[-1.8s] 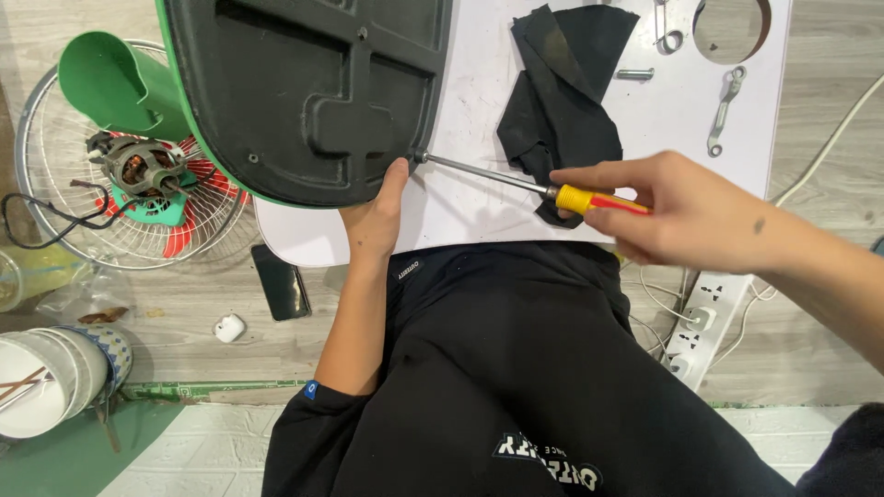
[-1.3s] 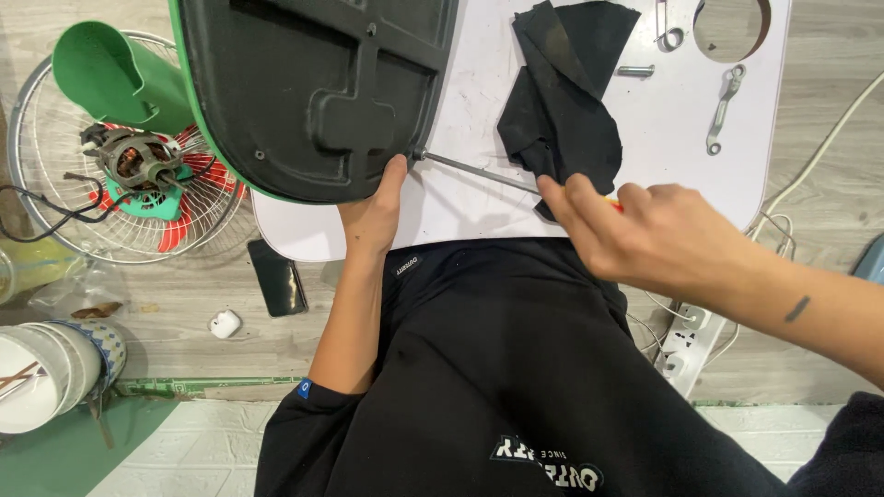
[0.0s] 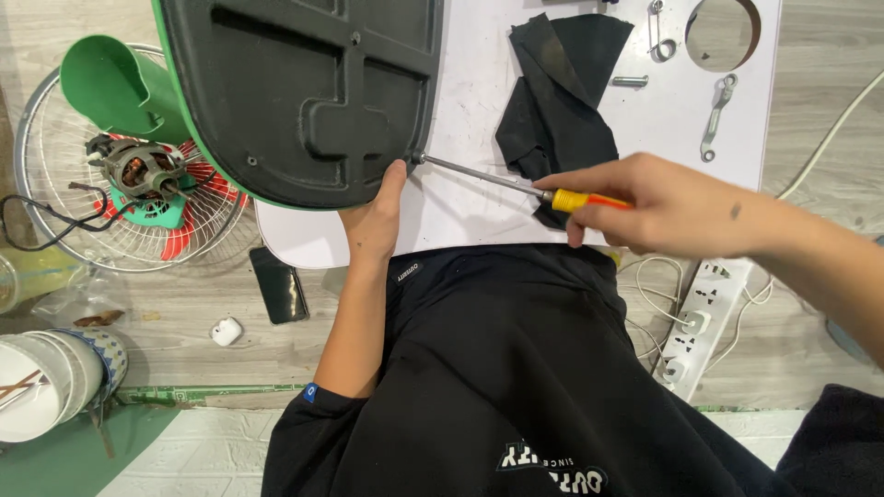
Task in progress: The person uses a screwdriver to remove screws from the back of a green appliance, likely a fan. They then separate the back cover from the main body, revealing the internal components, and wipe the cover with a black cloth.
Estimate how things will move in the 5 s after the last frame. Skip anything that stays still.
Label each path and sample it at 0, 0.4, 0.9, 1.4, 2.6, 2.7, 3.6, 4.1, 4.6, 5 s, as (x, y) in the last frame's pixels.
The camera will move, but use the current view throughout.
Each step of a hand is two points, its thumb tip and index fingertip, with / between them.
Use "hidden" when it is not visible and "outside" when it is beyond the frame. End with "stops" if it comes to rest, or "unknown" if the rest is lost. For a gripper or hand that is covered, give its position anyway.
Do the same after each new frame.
green fan base with black bottom cover: (307, 76) (303, 76) (304, 77) (307, 76) (341, 78) (352, 82) stops
red and yellow screwdriver: (550, 196) (548, 197) (548, 197) (549, 194) (560, 205) (560, 202) (567, 212) (573, 213) (572, 196) (579, 198)
black rubber foot with screw: (414, 157) (412, 158) (414, 161) (415, 161) (427, 165) (436, 166) stops
left hand: (399, 169)/(383, 147) (395, 169)/(382, 144) (397, 171)/(381, 147) (397, 171)/(385, 146) (410, 176)/(400, 159) (421, 178)/(409, 160) (421, 177)/(415, 166) stops
right hand: (586, 220)/(538, 191) (573, 219)/(526, 185) (566, 227)/(537, 167) (578, 221)/(546, 181) (603, 205)/(551, 192) (621, 220)/(559, 177) (595, 232)/(573, 188) (620, 235)/(582, 201) (621, 197)/(559, 181) (632, 233)/(602, 188)

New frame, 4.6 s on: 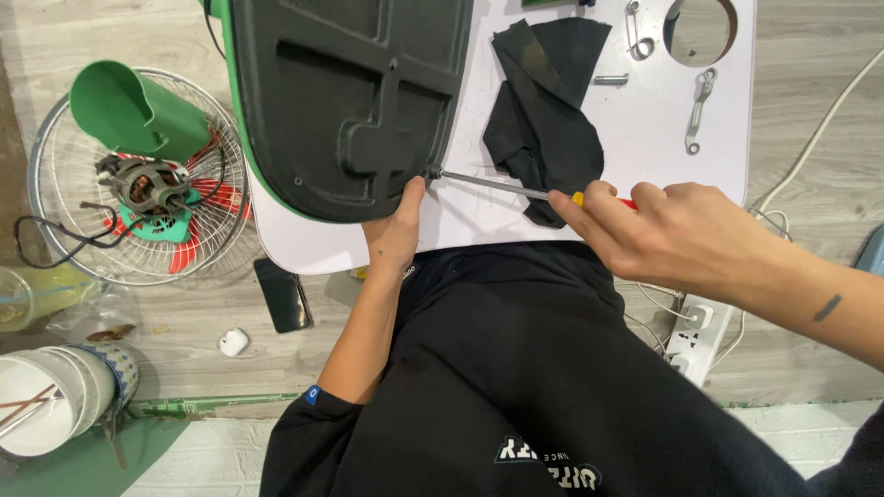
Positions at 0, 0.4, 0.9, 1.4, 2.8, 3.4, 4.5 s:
red and yellow screwdriver: (569, 199) (576, 200) (584, 209) (604, 176) (600, 184) (597, 179) (592, 186)
black rubber foot with screw: (434, 171) (437, 172) (442, 172) (454, 167) (450, 166) stops
left hand: (418, 182)/(415, 173) (422, 183)/(417, 173) (429, 182)/(420, 171) (443, 181)/(437, 168) (438, 179)/(434, 170) (434, 181)/(430, 170) (432, 180)/(433, 177)
right hand: (617, 197)/(556, 184) (629, 233)/(598, 189) (671, 217)/(720, 217) (689, 183)/(756, 148) (677, 195)/(755, 155) (687, 197)/(733, 139) (674, 203)/(734, 167)

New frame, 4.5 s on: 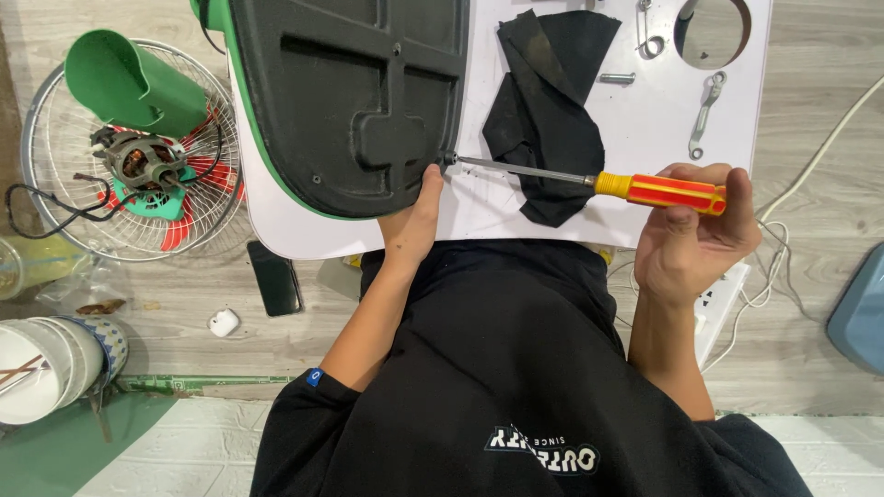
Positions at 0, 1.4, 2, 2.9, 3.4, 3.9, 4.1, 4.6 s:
right hand: (676, 203)/(738, 169) (687, 181)/(729, 138) (661, 194)/(749, 140) (665, 191)/(743, 141) (702, 218)/(764, 142) (683, 201)/(728, 163) (670, 197)/(737, 164) (668, 201)/(726, 158)

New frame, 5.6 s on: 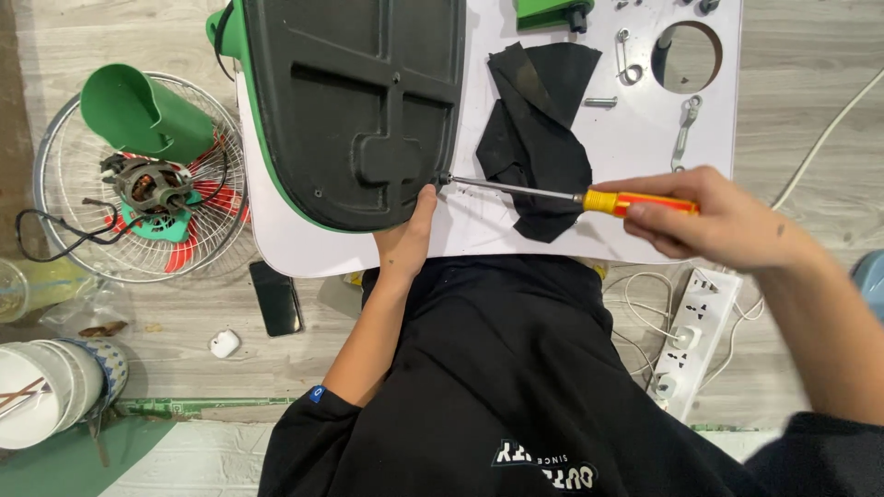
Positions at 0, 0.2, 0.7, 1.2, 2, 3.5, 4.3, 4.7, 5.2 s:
right hand: (631, 216)/(597, 196) (632, 233)/(591, 190) (615, 205)/(601, 200) (604, 213)/(592, 187) (618, 214)/(585, 193) (611, 213)/(597, 181) (612, 203)/(589, 192) (584, 210)/(591, 175) (594, 213)/(569, 173)

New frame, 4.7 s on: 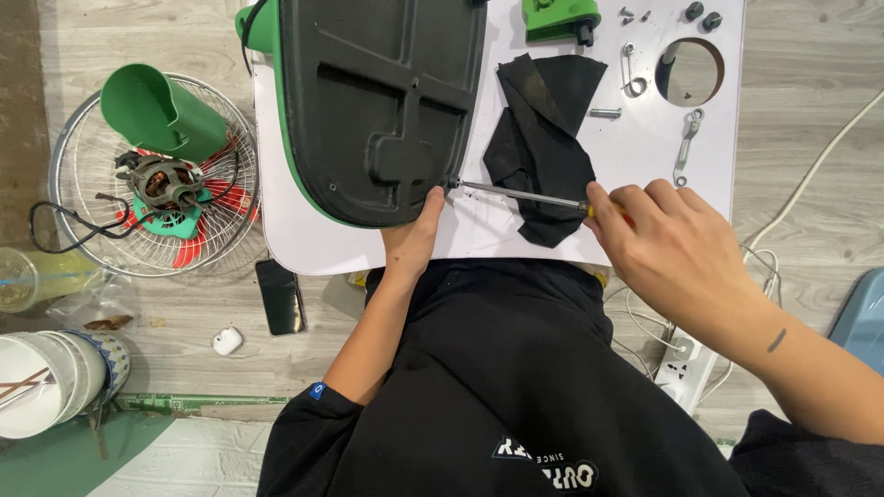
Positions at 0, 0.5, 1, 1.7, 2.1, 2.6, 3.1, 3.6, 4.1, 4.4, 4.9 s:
green fan base with black bottom cover: (377, 99) (376, 101) (379, 103) (380, 108) (380, 109) (382, 100) (384, 92) (397, 85) stops
red and yellow screwdriver: (584, 207) (586, 209) (585, 208) (569, 206) (574, 181) (598, 186) stops
black rubber foot with screw: (452, 182) (453, 183) (453, 182) (456, 185) (456, 186) (461, 184) (503, 194) (512, 195) (537, 202) (534, 204) (533, 212)
left hand: (438, 193)/(430, 178) (439, 194)/(432, 183) (441, 191)/(412, 166) (449, 195)/(424, 169) (452, 195)/(430, 171) (449, 193)/(423, 168) (443, 206)/(415, 175) (440, 233)/(441, 244) (516, 205)/(526, 185) (522, 206)/(532, 201) (521, 207)/(525, 208)
right hand: (593, 214)/(601, 180) (602, 217)/(579, 177) (580, 199)/(565, 196) (541, 197)/(544, 197) (547, 170)/(551, 163) (460, 191)/(460, 174) (504, 198)/(499, 185) (510, 198)/(509, 183) (534, 206)/(539, 192) (536, 208)/(537, 197) (524, 218)/(535, 206)

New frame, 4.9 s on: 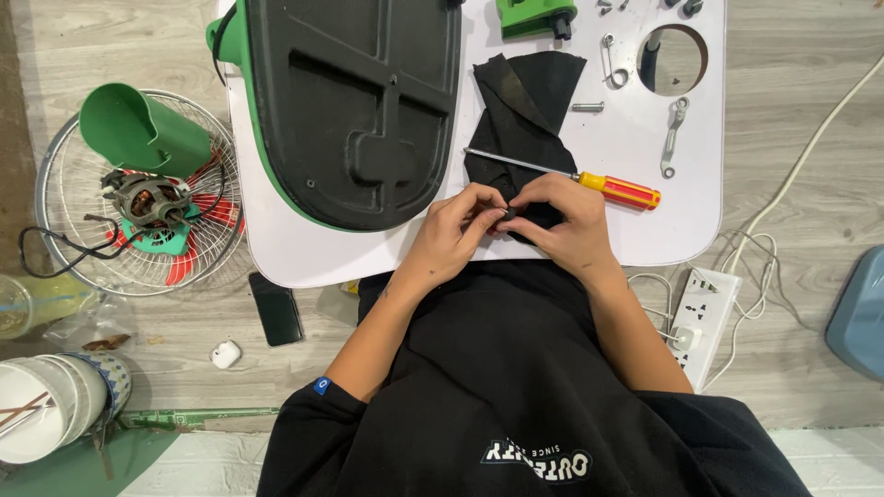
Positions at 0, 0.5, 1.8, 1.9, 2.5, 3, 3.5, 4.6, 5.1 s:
black rubber foot with screw: (508, 210) (515, 204) outside outside outside stops
left hand: (498, 206)/(503, 206) (498, 205)/(500, 207) (510, 225)/(506, 223) (509, 226)/(505, 222) (573, 321)/(580, 313) outside outside outside outside
right hand: (502, 217)/(513, 204) (504, 209)/(510, 191) outside outside outside (563, 172)/(553, 169) (552, 176)/(542, 169) (570, 176)/(559, 170) (681, 134)/(693, 87)

